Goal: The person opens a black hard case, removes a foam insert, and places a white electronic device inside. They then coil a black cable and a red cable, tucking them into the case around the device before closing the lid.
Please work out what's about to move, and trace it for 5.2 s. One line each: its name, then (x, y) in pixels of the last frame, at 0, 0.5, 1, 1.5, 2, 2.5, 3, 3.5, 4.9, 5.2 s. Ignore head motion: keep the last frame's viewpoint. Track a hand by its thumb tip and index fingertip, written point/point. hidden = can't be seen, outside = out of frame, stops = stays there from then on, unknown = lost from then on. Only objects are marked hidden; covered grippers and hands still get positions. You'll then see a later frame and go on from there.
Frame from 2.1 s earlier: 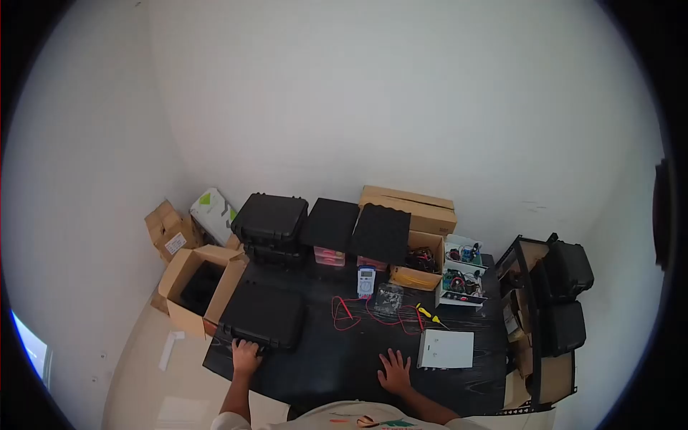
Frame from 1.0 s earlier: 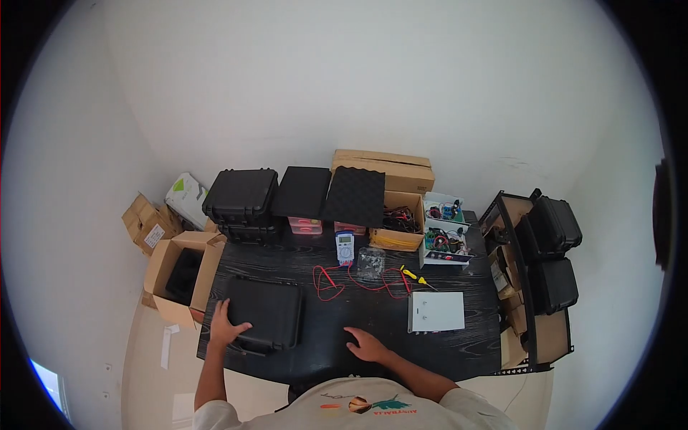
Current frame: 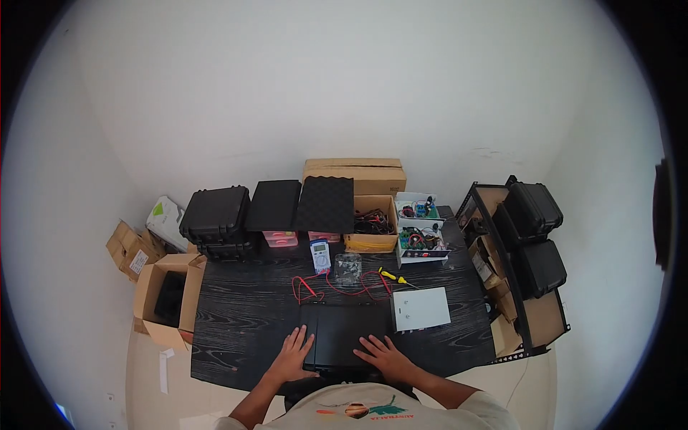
black hard case: (345, 335) (344, 323) (345, 322) (343, 322) (338, 306) (339, 296) stops
flat black foam sheet: (273, 204) (273, 204) (273, 204) (273, 204) (273, 204) (273, 204) (275, 203) (274, 194) (344, 321) (345, 321)
left hand: (318, 375)/(314, 335) (318, 363)/(318, 333) (317, 372)/(318, 335) (313, 371)/(317, 341) (305, 266)/(303, 263) (270, 231)/(270, 215) (268, 232)/(272, 215) (266, 211)/(268, 203) (329, 338)/(329, 313) (334, 341)/(335, 316)
right hand: (375, 372)/(355, 352) (369, 352)/(354, 335) (367, 353)/(353, 337) (367, 371)/(353, 341) (381, 279)/(388, 255) (379, 249)/(383, 241) (376, 257)/(382, 238) (375, 256)/(382, 235) (377, 277)/(385, 254) (378, 277)/(385, 255)

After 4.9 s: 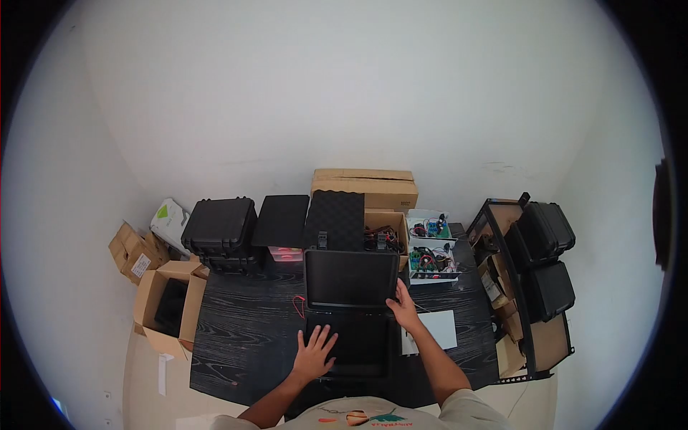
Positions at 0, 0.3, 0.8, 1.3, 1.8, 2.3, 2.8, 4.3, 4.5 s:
black egg-crate foam sheet: (335, 219) (335, 219) (335, 219) (335, 219) (335, 219) (334, 198) (353, 262) (349, 282) (349, 282)
left hand: (333, 360)/(334, 336) (338, 363)/(340, 338) (343, 357)/(343, 345) (305, 248)/(300, 223) (311, 243)/(314, 233) (298, 197)/(301, 187) (302, 256)/(293, 243) (323, 294)/(297, 268) (314, 301)/(297, 276)
right hand: (386, 300)/(395, 277) (386, 301)/(395, 278) (388, 300)/(395, 283) (392, 296)/(399, 297) (393, 296)/(399, 299) (392, 294)/(397, 294) (392, 287)/(395, 281) (376, 307)/(382, 288) (377, 311)/(383, 289)

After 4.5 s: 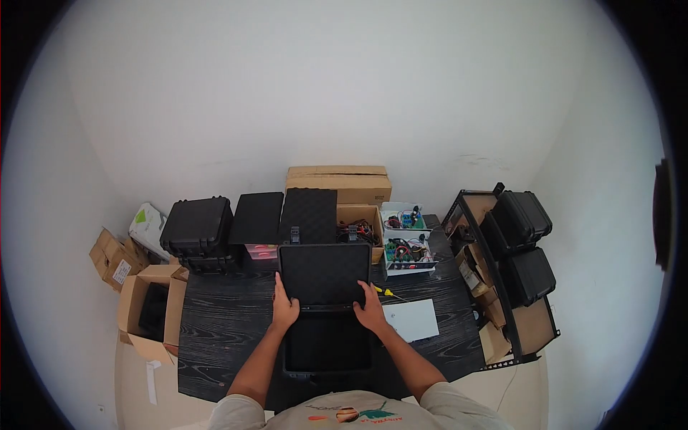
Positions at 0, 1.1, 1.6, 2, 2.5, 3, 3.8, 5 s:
black foam frame insert: (154, 309) (154, 309) (156, 309) (153, 307) (117, 281) (264, 300) (330, 342) (329, 340)
left hand: (293, 295)/(275, 272) (202, 310)/(192, 300) (157, 321)/(153, 321) (151, 323)/(143, 317) (115, 311)/(105, 304) (224, 324)/(212, 308) (298, 360)/(290, 338) (305, 353)/(292, 331)
right hand: (355, 303)/(360, 281) (356, 321)/(359, 291) (356, 321)/(357, 290) (355, 321)/(356, 290) (355, 320)/(359, 291) (360, 314)/(364, 300) (368, 343)/(378, 315) (354, 347)/(351, 325)

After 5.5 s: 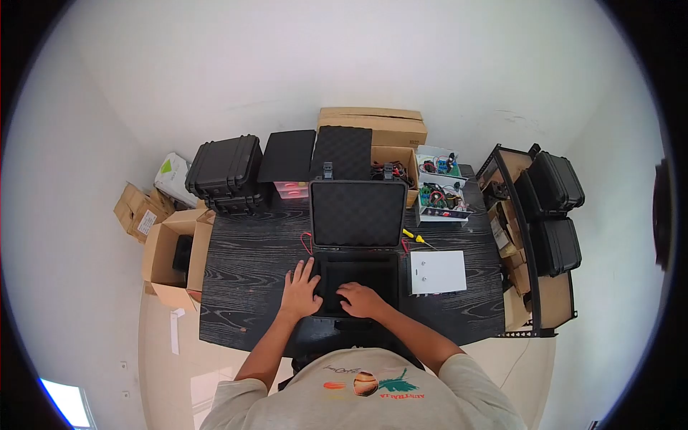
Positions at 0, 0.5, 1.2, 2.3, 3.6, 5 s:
white electronic device: (437, 272) (437, 272) (437, 272) (437, 272) (365, 287) (359, 288)
right hand: (343, 303)/(339, 293) (340, 301)/(332, 294) (338, 286)/(332, 276) (437, 295)/(424, 253) (364, 300)/(344, 261) (353, 313)/(340, 271)

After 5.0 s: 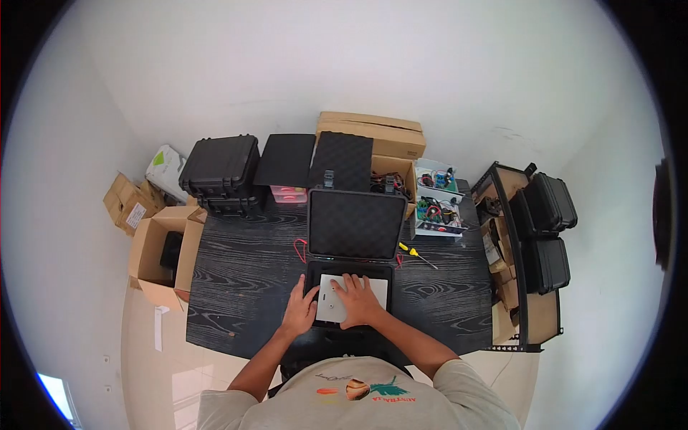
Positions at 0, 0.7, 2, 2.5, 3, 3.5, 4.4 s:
left hand: (314, 304)/(317, 286) (334, 324)/(345, 282) (338, 324)/(344, 285) (334, 334)/(332, 288) (332, 326)/(335, 287) (293, 271)/(299, 252) (297, 271)/(308, 256)
right hand: (346, 324)/(334, 282) (372, 337)/(372, 329) (380, 340)/(379, 327) (376, 335)/(382, 312) (384, 317)/(391, 295) (403, 266)/(399, 250) (398, 268)/(390, 258)

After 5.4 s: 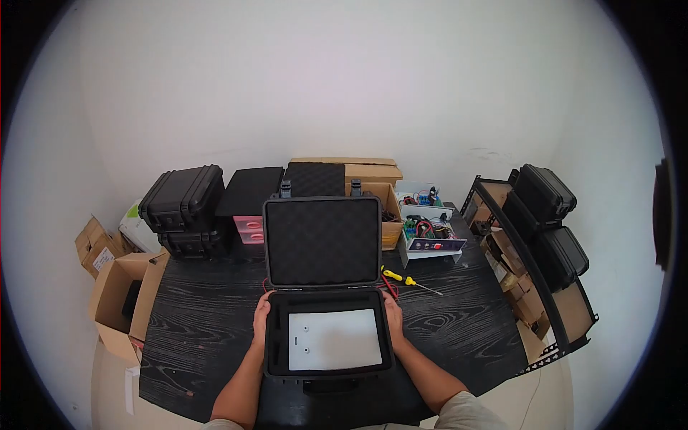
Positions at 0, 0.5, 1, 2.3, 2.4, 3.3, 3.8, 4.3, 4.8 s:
black cable with clamp: hidden hidden (383, 210) (425, 196) (428, 206) (404, 266) (410, 219) (428, 231) (417, 279)
left hand: (266, 300)/(276, 291) (264, 301)/(276, 294) (263, 300)/(277, 295) (263, 300)/(276, 294) (263, 300)/(277, 293) (317, 293)/(322, 285) (315, 292)/(319, 291) (314, 293)/(317, 294) (315, 294)/(317, 297)
right hand: (388, 298)/(375, 291) (389, 295)/(378, 288) (371, 199)/(373, 192) (441, 194)/(432, 203) (450, 208)/(440, 218) (375, 254)/(371, 248) (410, 206)/(406, 216) (481, 214)/(468, 221) (413, 246)/(413, 236)

